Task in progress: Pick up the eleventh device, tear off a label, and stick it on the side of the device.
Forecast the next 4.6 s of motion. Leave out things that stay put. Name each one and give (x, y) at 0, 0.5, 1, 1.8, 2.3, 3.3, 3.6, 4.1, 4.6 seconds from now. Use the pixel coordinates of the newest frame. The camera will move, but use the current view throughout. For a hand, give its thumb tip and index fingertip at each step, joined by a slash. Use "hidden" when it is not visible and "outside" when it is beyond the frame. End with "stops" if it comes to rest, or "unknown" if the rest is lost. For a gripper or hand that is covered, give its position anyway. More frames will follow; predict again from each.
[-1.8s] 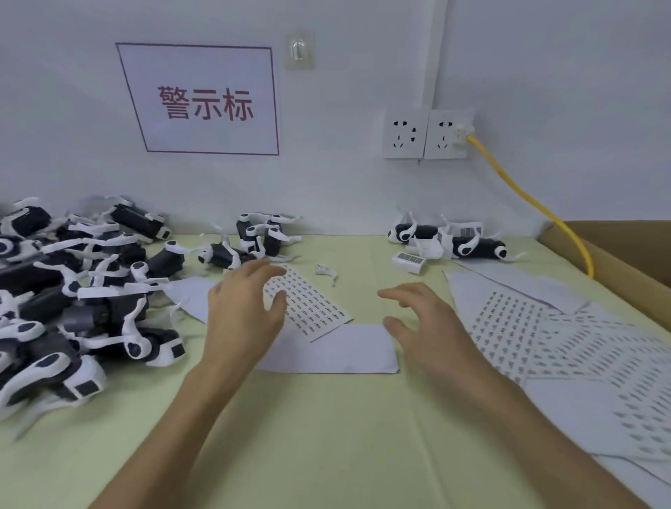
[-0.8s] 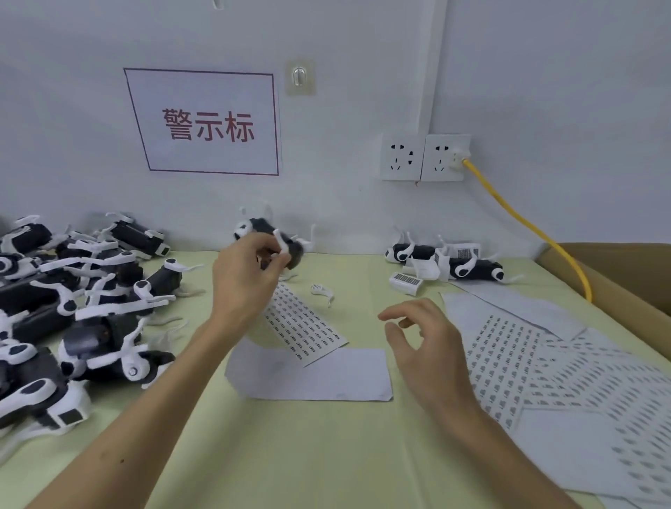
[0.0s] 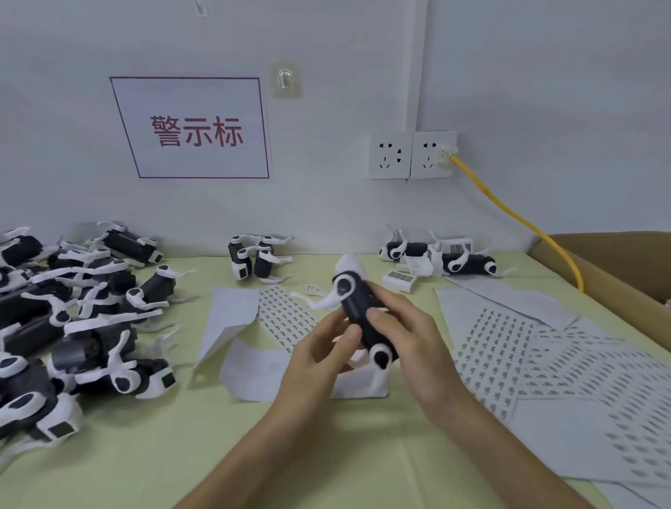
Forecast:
black and white robot dog device: (363, 313) (341, 319) (361, 334) (350, 326) (339, 318) (250, 293) (235, 293) (232, 302) (293, 322)
partly used white label sheet: (281, 375) (281, 375) (281, 375) (281, 375) (281, 375) (338, 360) (350, 359) (382, 327) (364, 398)
left hand: (359, 330)/(369, 310) (336, 310)/(370, 309) (352, 320)/(379, 329) (338, 316)/(379, 320) (340, 322)/(362, 313) (245, 275)/(285, 296) (259, 276)/(277, 272) (262, 281)/(274, 280) (344, 342)/(337, 331)
right hand: (367, 309)/(354, 281) (346, 328)/(349, 291) (348, 317)/(361, 307) (363, 318)/(356, 296) (350, 325)/(352, 300) (364, 329)/(364, 342) (381, 309)/(377, 317) (420, 286)/(414, 280) (389, 302)/(391, 294)

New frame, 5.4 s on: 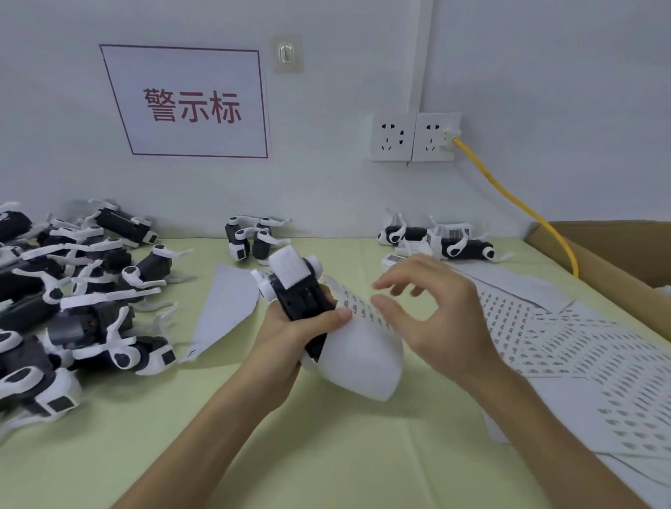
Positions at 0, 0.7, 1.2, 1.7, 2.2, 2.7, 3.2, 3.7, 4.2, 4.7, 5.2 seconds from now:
black and white robot dog device: (299, 295) (302, 296) (303, 297) (273, 291) (275, 286) (322, 315) (326, 320) (316, 311) (316, 312) (310, 297) (288, 282)
partly used white label sheet: (359, 346) (360, 352) (362, 353) (340, 333) (358, 369) stops
small white label sticker: hidden hidden hidden hidden (381, 289) (371, 301) (378, 302) hidden hidden hidden (326, 279)
left hand: (352, 312)/(336, 305) (354, 320)/(346, 312) (356, 325)/(349, 319) (324, 303)/(310, 298) (309, 277)/(316, 279) (350, 320)/(352, 287) (356, 326)/(360, 297) (346, 312)/(343, 309) (348, 310)/(348, 313) (329, 275)/(338, 277) (284, 267)/(314, 274)
right hand: (378, 297)/(379, 289) (366, 306)/(361, 303) (374, 301)/(365, 304) (403, 273)/(397, 272) (391, 288)/(382, 270) (382, 298)/(370, 273) (387, 296)/(374, 275) (373, 291)/(380, 274) (376, 287)/(374, 291) (389, 276)/(392, 280) (347, 325)/(318, 288)

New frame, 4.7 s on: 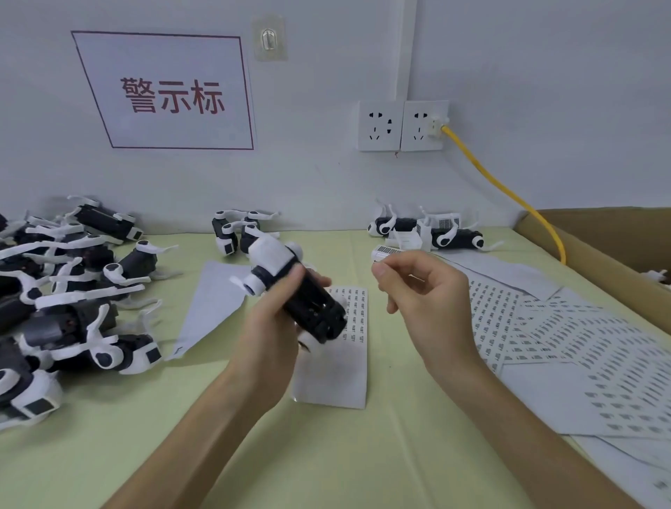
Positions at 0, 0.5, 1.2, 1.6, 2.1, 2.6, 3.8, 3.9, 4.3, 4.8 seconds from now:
black and white robot dog device: (297, 290) (274, 275) (290, 267) (293, 265) (293, 265) (294, 267) (290, 268) (291, 268) (288, 268) (287, 273)
left hand: (315, 266)/(325, 268) (270, 260)/(300, 266) (280, 265)/(309, 265) (315, 275)/(327, 284) (317, 273)/(320, 272) (319, 271)/(331, 278) (318, 269)/(324, 287) (316, 270)/(321, 283) (314, 276)/(310, 280) (309, 281)/(305, 282)
right hand: (377, 267)/(380, 270) (334, 317)/(304, 280) (330, 329)/(302, 289) (334, 323)/(307, 282) (333, 320)/(304, 280) (336, 311)/(306, 280) (333, 315)/(305, 282) (332, 314)/(305, 282) (332, 314)/(302, 283) (338, 314)/(302, 287)

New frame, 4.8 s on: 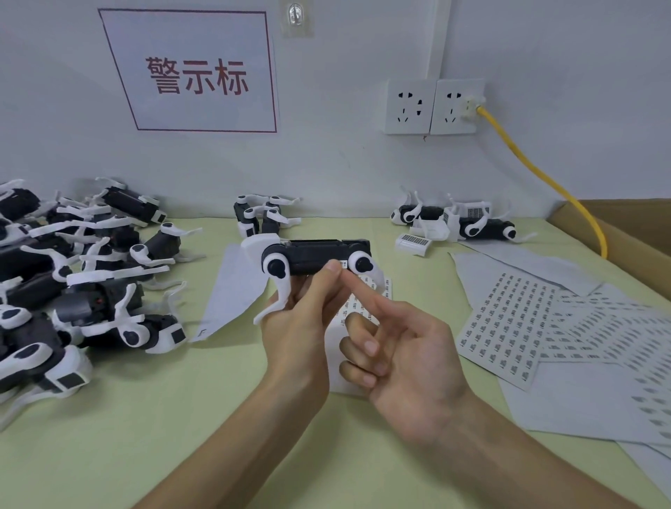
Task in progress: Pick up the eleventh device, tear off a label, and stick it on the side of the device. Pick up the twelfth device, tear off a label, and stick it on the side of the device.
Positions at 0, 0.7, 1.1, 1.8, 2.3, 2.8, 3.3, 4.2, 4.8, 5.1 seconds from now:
black and white robot dog device: (313, 257) (303, 258) (320, 255) (325, 248) (332, 257) (343, 272) (537, 192) hidden hidden hidden
black and white robot dog device: (485, 229) (485, 229) (485, 229) (485, 229) (485, 229) (485, 229) (485, 229) (474, 225) (485, 229) (462, 243)
white plastic cover with barcode: (473, 210) (473, 210) (473, 210) (473, 210) (473, 210) (473, 210) (473, 210) (473, 210) (461, 211) (454, 211)
left hand: (336, 266)/(332, 267) (318, 262)/(326, 271) (328, 261)/(343, 268) (312, 250)/(348, 264) (333, 261)/(355, 277) (337, 274)/(365, 288) (335, 300)/(351, 293) (343, 324)/(370, 325) (352, 323)/(377, 321) (372, 305)/(376, 286)
right hand: (368, 301)/(330, 272) (369, 304)/(330, 286) (371, 272)/(375, 236) (362, 282)/(368, 253) (356, 289)/(369, 271) (348, 291)/(364, 271) (585, 213)/(534, 214) (464, 222)/(486, 203) (513, 195)/(493, 210) (465, 257)/(483, 249)

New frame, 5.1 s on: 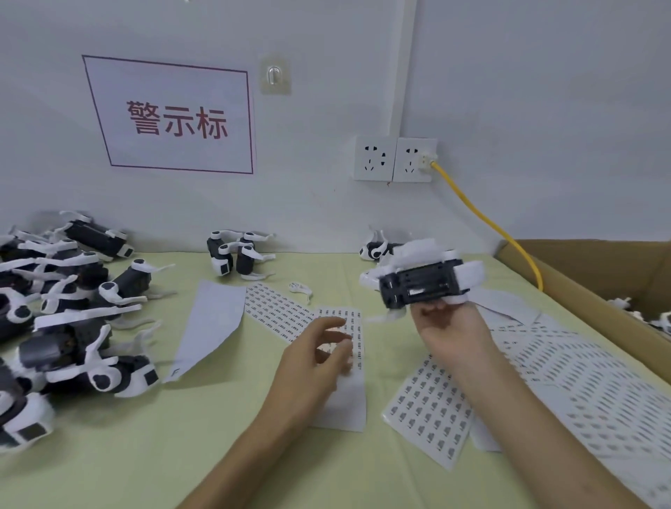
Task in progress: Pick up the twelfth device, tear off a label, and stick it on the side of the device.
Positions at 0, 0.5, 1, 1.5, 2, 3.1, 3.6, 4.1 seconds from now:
black and white robot dog device: (423, 281) (400, 331) (411, 327) (396, 336) (318, 299) (332, 301) (386, 281) (392, 286)
white plastic cover with barcode: (415, 253) (362, 306) (275, 291) (275, 264) stops
left hand: (345, 340)/(349, 321) (369, 335)/(372, 313) (295, 309)/(280, 303) (355, 328)/(374, 339) (304, 293)/(341, 297) (329, 310)/(340, 303) (357, 366)/(360, 347) (356, 363)/(353, 351)
right hand: (426, 294)/(441, 287) (400, 312)/(413, 312) (416, 314)/(432, 309) (399, 322)/(418, 323) (358, 300)/(342, 289) (345, 326)/(358, 298) (398, 295)/(390, 270) (306, 287)/(287, 253)

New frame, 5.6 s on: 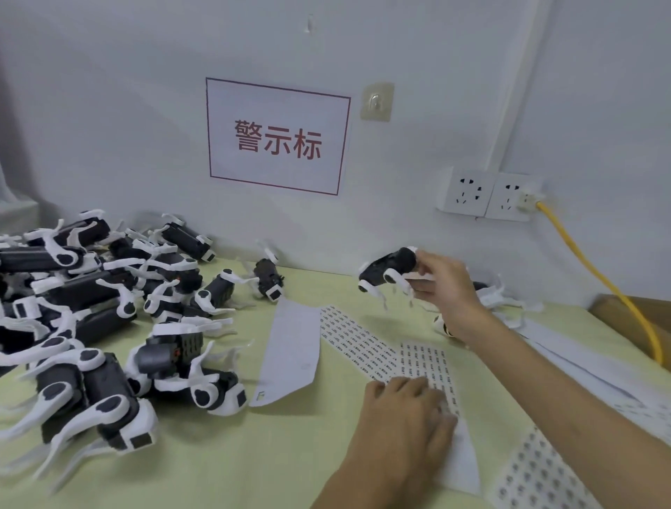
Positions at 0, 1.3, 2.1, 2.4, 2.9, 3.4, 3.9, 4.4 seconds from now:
black and white robot dog device: (388, 270) (442, 357) (462, 381) (420, 349) (376, 334) (383, 345) (400, 349) (417, 362)
partly used white label sheet: (440, 399) (440, 399) (440, 399) (440, 399) (440, 399) (451, 420) (468, 458) (472, 472)
left hand: (450, 406)/(445, 389) (441, 349)/(452, 350) (449, 373)/(471, 375) (403, 339)/(436, 338) (366, 318)/(378, 310) (370, 325)/(398, 333) (386, 330)/(409, 330) (405, 338)/(424, 337)
right hand: (414, 255)/(416, 275) (458, 366)/(463, 352) (476, 359)/(465, 350) (445, 375)/(442, 347) (458, 382)/(476, 383) (439, 417)/(440, 376) (433, 398)/(434, 394) (441, 400)/(433, 413)

